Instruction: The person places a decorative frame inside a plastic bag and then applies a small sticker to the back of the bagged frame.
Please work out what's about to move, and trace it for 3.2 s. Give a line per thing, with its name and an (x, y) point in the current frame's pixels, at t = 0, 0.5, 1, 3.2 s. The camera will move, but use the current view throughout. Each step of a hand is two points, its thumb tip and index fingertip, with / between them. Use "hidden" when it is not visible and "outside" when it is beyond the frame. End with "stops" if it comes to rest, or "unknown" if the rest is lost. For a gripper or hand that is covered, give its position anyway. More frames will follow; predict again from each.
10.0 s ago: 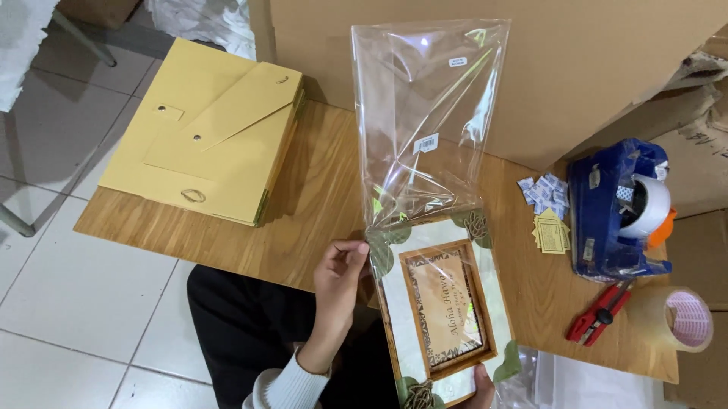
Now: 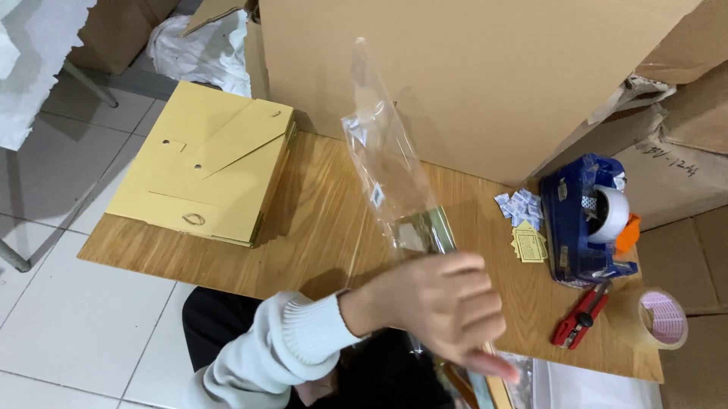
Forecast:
decorative photo frame with green corners: (455, 312) (436, 285) (447, 272) (416, 299)
clear plastic bag with barcode label: (412, 210) (420, 224) (443, 191) (405, 238)
left hand: (523, 388)/(466, 328) (522, 363)/(517, 312) (374, 261)/(380, 223) (348, 269)/(382, 259)

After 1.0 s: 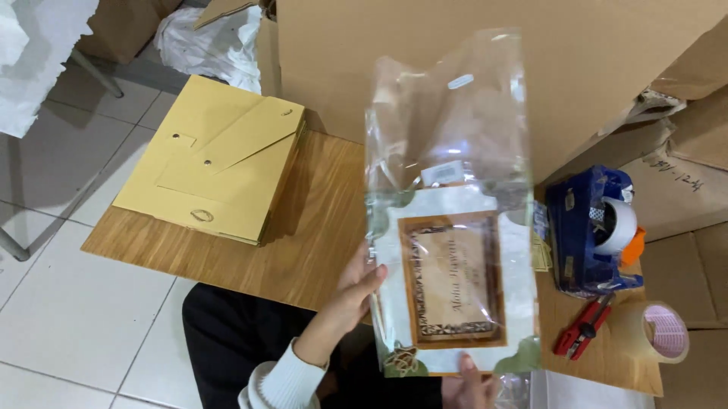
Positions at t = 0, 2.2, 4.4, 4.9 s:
decorative photo frame with green corners: (453, 279) (419, 305) (377, 334) (381, 326)
clear plastic bag with barcode label: (450, 199) (409, 244) (345, 268) (363, 260)
left hand: (383, 267)/(388, 229) (354, 274)/(387, 264) (352, 233)/(411, 222) (354, 234)/(406, 222)
right hand: (470, 360)/(489, 349) (424, 388)/(426, 397) unknown

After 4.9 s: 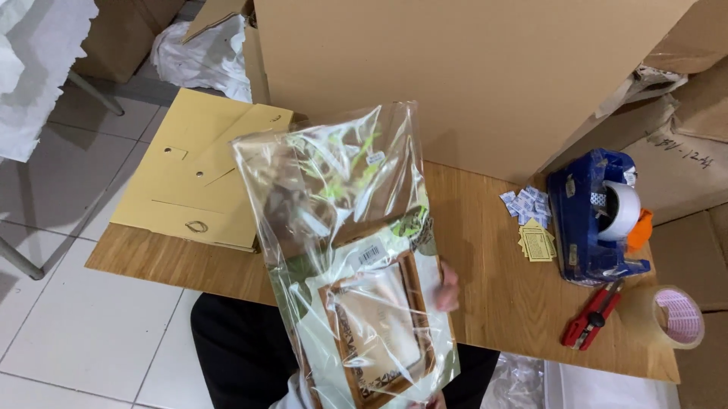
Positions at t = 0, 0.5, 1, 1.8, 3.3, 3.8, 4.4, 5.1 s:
decorative photo frame with green corners: (375, 324) (431, 291) (446, 292) (420, 288) (462, 288) (420, 285) (431, 295) (422, 278)
clear plastic bag with barcode label: (355, 259) (434, 229) (450, 235) (393, 256) (439, 251) (404, 253) (413, 262) (417, 256)
left hand: (344, 234)/(397, 218) (355, 267)/(360, 231) (381, 270)/(376, 233) (343, 271)/(381, 241) (354, 264)/(381, 236) (319, 217)/(338, 198) (315, 190)/(327, 175) (388, 374)/(352, 309)

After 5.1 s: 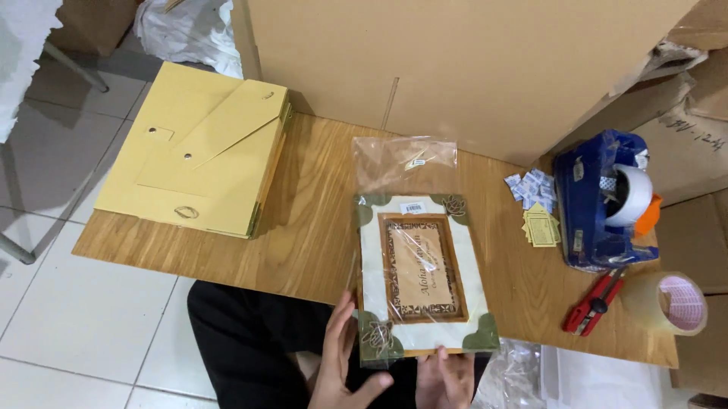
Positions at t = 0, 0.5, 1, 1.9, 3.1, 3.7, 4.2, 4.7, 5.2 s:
decorative photo frame with green corners: (423, 270) (405, 261) (404, 260) (406, 261) (398, 253) (391, 243) (386, 235) (375, 246) (378, 242)
clear plastic bag with barcode label: (419, 248) (404, 237) (403, 235) (404, 237) (396, 232) (386, 224) (384, 219) (380, 228) (379, 225)
left hand: (387, 370)/(351, 303) (361, 346)/(329, 312) (365, 340)/(366, 340) (368, 352)/(375, 356) (345, 340)/(339, 332) (343, 335)/(336, 329) (333, 336)/(318, 321) (378, 345)/(380, 339) (403, 336)/(408, 323)
right hand: (439, 354)/(471, 316) (428, 352)/(430, 350) (384, 341)/(387, 320) (381, 342)/(377, 320) (385, 329)/(383, 307) (385, 318)/(382, 301) (367, 308)/(368, 294) (374, 334)/(364, 319) (420, 337)/(444, 324)

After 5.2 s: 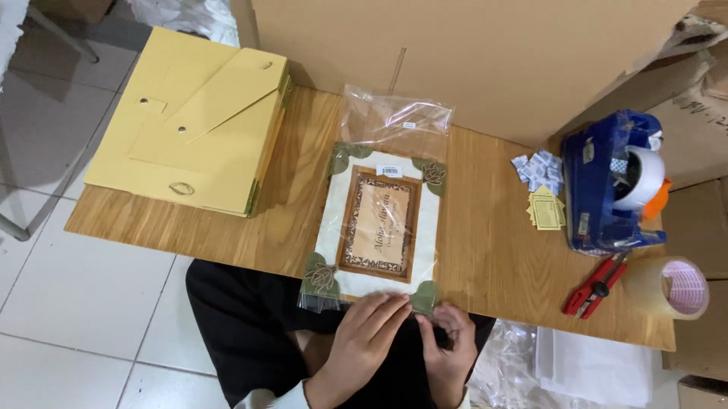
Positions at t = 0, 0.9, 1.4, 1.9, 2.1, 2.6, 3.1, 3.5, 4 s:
decorative photo frame with green corners: (379, 225) (377, 227) (383, 227) (377, 262) stops
clear plastic bag with barcode label: (381, 207) (381, 212) (386, 214) (383, 253) (383, 253) (382, 253) stops
left hand: (404, 321)/(409, 307) (401, 315)/(410, 285) (397, 317)/(411, 285) (346, 344)/(376, 333) (334, 342)/(359, 319) (237, 333)/(251, 329) (263, 283)/(264, 273) (262, 281)/(262, 276) (265, 279)/(257, 266)
right hand: (421, 320)/(445, 307) (431, 325)/(433, 321) (423, 335)/(426, 335) (511, 254)/(511, 241) (493, 191)/(497, 175) (485, 160)/(488, 157) (414, 124)/(418, 127) (417, 126)/(420, 127) (419, 124)/(421, 132)

